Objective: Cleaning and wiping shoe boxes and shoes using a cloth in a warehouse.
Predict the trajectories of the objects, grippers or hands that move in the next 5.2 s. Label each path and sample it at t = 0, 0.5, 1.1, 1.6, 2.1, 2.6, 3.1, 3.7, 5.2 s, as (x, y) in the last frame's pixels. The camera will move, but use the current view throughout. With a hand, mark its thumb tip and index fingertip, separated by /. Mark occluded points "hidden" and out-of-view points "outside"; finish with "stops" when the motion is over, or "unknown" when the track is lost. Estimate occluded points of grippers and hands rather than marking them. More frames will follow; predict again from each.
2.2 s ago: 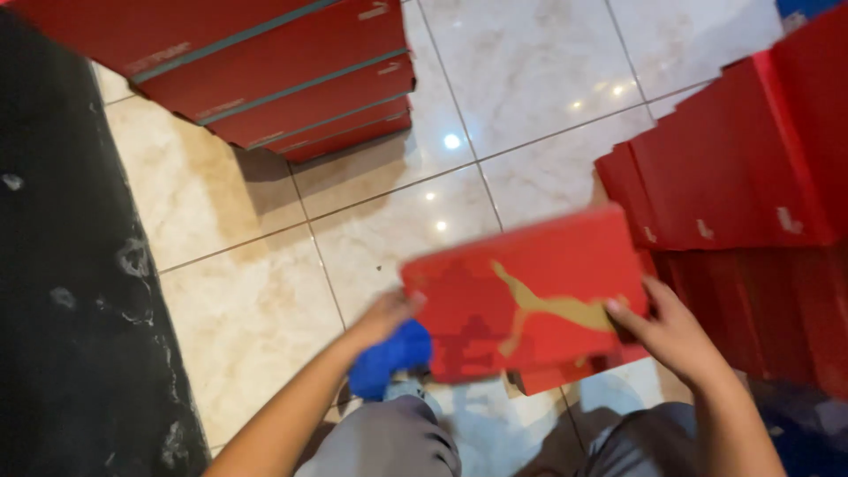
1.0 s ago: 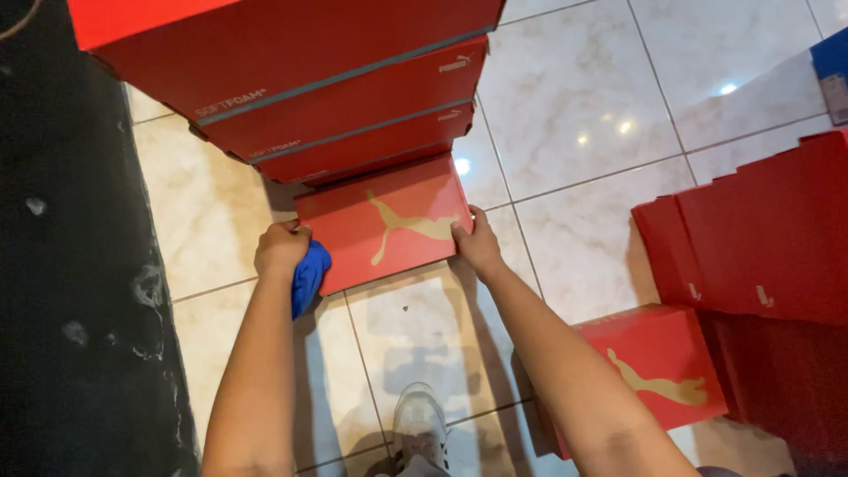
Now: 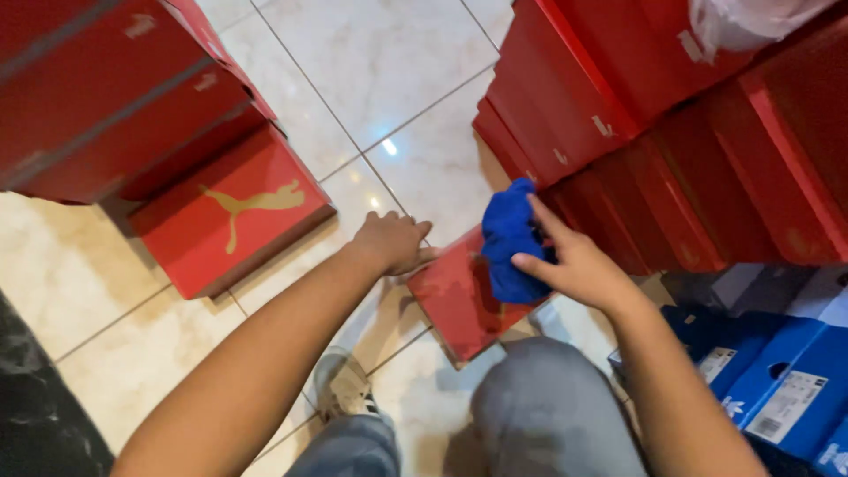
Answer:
blue cloth: (513, 244) (458, 287) (456, 234) (397, 277) (388, 288) (442, 246) (438, 263) (419, 311) (531, 267)
red Puma shoe box: (466, 294) (502, 272) (442, 314) (454, 300) (459, 302) (452, 309) (459, 298) (462, 294) (446, 291)
left hand: (439, 249)/(426, 227) (411, 284)/(398, 279) (362, 306)/(350, 298) (365, 309)/(347, 305) (360, 302)/(353, 297) (361, 300)/(353, 292) (361, 299)/(356, 288) (364, 304)/(355, 289) (366, 296)/(360, 290)
right hand: (520, 264)/(531, 201) (460, 330)/(442, 288) (451, 260)/(450, 216) (376, 273)/(392, 266) (371, 284)/(384, 279) (441, 279)/(422, 238) (427, 295)/(412, 253) (433, 357)/(399, 327) (511, 263)/(526, 249)

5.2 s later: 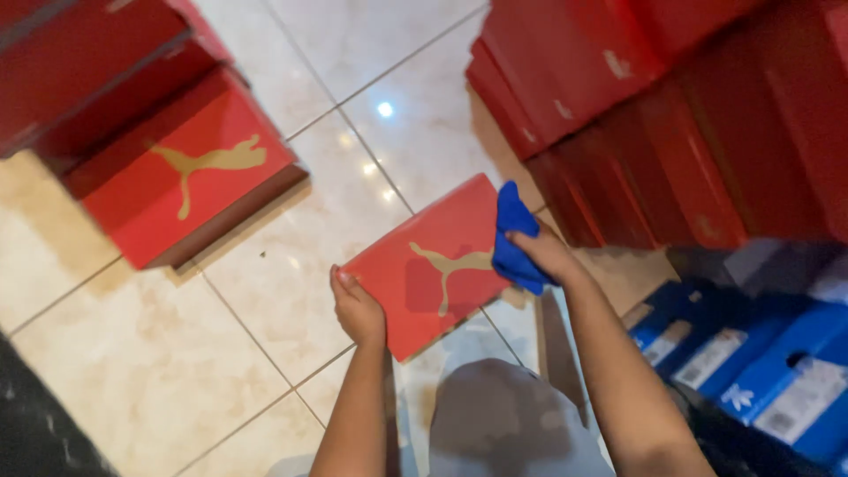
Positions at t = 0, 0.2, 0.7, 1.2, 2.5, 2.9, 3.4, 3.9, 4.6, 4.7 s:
blue cloth: (518, 240) (519, 274) (494, 276) (413, 380) (400, 224) (374, 254) (411, 301) (376, 310) (343, 313) (387, 308)
red Puma shoe box: (431, 265) (438, 265) (433, 254) (429, 245) (425, 262) (433, 259) (434, 262) (435, 266) (438, 280) (454, 284)
left hand: (343, 274)/(337, 266) (343, 276)/(335, 267) (338, 273)/(328, 267) (335, 273)/(322, 264) (333, 280)/(298, 275) (329, 286)/(301, 269) (451, 309)/(435, 273) (359, 278)/(344, 271) (303, 281)/(325, 269) (367, 273)/(384, 270)
right hand: (498, 236)/(514, 221) (524, 256)/(517, 258) (501, 260)/(499, 253) (411, 368)/(407, 360) (370, 230)/(393, 219) (366, 304)/(339, 261) (446, 245)/(458, 205) (444, 255)/(466, 215) (628, 289)/(587, 257) (625, 319)/(598, 283)

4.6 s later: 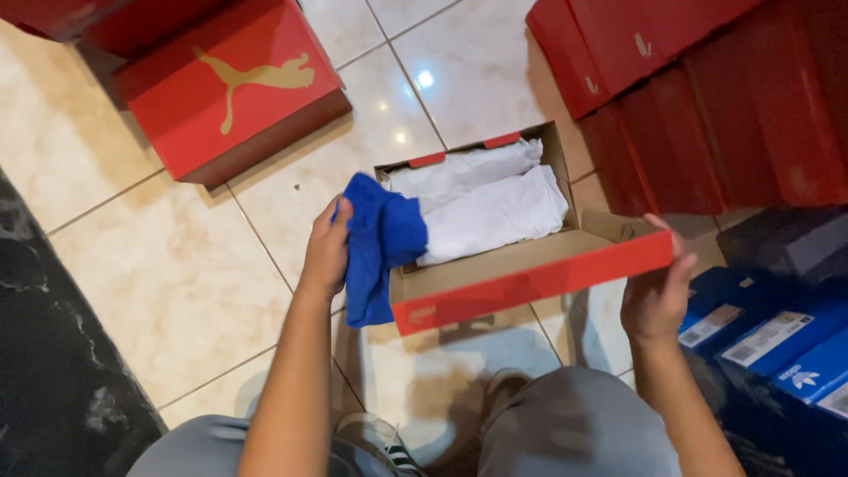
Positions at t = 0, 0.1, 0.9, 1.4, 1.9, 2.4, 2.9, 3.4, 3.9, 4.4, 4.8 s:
blue cloth: (379, 244) (428, 241) (543, 281) (553, 266) (505, 323) (537, 324) (310, 117) (405, 279) (300, 235) (147, 191) (145, 188)
red Puma shoe box: (484, 223) (496, 233) (481, 229) (482, 229) (479, 241) (487, 243) (483, 231) (479, 189) (411, 131) (212, 55) (199, 50)
left hand: (345, 203)/(366, 198) (414, 199)/(429, 204) (573, 329)/(600, 291) (560, 292)/(572, 247) (480, 351)/(514, 321) (519, 360)/(545, 329) (279, 152)/(251, 112) (417, 218)/(397, 218) (314, 178)/(309, 172) (134, 121)/(117, 109) (121, 124)/(117, 115)
right hand: (695, 257)/(651, 222) (683, 291)/(656, 251) (622, 329)/(613, 293) (610, 333)/(603, 297) (608, 338)/(601, 306) (629, 339)/(618, 308) (634, 312)/(632, 258) (536, 194)/(554, 177) (485, 148)/(493, 140) (276, 52)/(306, 13) (252, 31)/outside

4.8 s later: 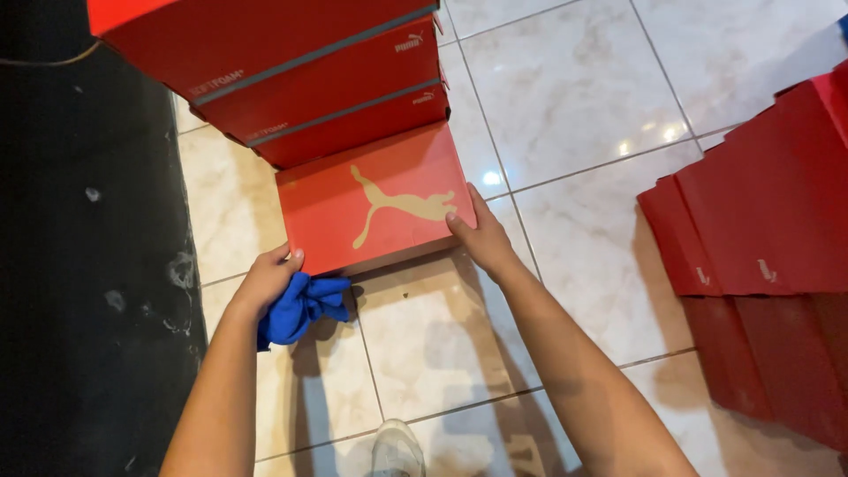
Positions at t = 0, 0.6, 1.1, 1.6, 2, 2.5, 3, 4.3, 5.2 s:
blue cloth: (303, 307) (304, 308) (562, 470) (625, 353) hidden hidden hidden hidden (478, 249)
orange Nike shoe box: hidden hidden hidden hidden hidden hidden hidden (279, 127) (402, 195)
left hand: (305, 254)/(301, 243) (293, 251)/(274, 243) (601, 437)/(574, 364) (659, 338)/(643, 333) outside unknown
right hand: (445, 215)/(465, 186) (516, 218)/(527, 203) (640, 283)/(596, 246) (606, 277)/(596, 258) unknown

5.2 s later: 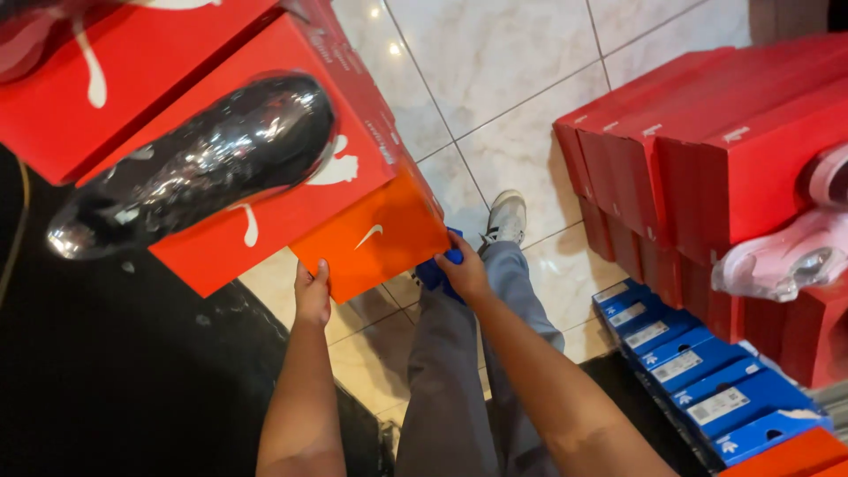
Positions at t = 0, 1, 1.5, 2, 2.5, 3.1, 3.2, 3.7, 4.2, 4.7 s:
blue cloth: (441, 269) (577, 474) outside outside (775, 447) (418, 232) (417, 229) (445, 224) outside outside
orange Nike shoe box: (372, 236) (420, 136) (420, 136) (420, 136) (420, 136) hidden hidden hidden hidden hidden
orange Nike shoe box: outside outside outside outside (642, 334) (373, 206) (375, 206) (381, 192) (393, 160) (393, 160)
orange Nike shoe box: hidden hidden hidden hidden outside outside outside outside outside (796, 465)
left hand: (322, 261)/(312, 250) (535, 310)/(530, 301) outside outside (555, 321)/(536, 289) (314, 225)/(304, 218) (312, 226)/(304, 220) (314, 207)/(286, 206) (646, 331)/(658, 319) outside/(831, 424)
right hand: (433, 252)/(448, 231) outside/(596, 465) outside outside (845, 463)/(820, 401) (457, 216)/(468, 186) (454, 210)/(465, 182) (495, 209)/(497, 184) outside outside

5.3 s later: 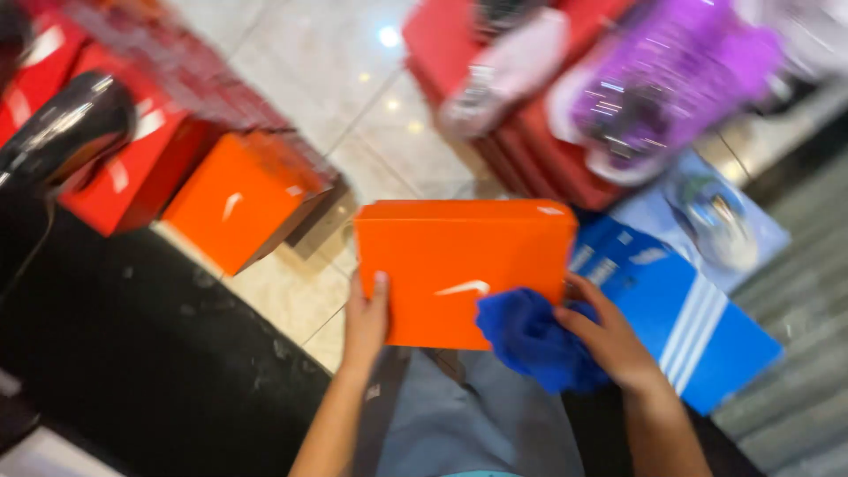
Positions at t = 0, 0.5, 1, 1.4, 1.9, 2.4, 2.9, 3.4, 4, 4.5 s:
blue cloth: (537, 341) (259, 267) (253, 267) (312, 287) (499, 236) (516, 259) (507, 337) outside outside outside
orange Nike shoe box: (462, 273) (210, 261) (212, 263) (226, 265) stops
pink plastic-wrapped sneaker: (506, 73) (506, 73) (506, 73) (506, 73) (517, 150) (471, 214) (423, 257) (387, 377) (288, 272) outside
left hand: (380, 276)/(372, 261) (172, 283)/(175, 293) (180, 285)/(188, 296) (179, 301)/(142, 299) (487, 197)/(470, 156) (437, 244)/(428, 218) outside/(320, 365) (287, 445)/(352, 338) (266, 460)/(298, 312) outside/(288, 432)
right hand: (553, 317)/(557, 282) (254, 247)/(273, 216) (249, 244)/(270, 217) (341, 268)/(333, 257) (522, 268)/(513, 264) (563, 289)/(554, 268) (587, 415)/(570, 256) outside outside outside

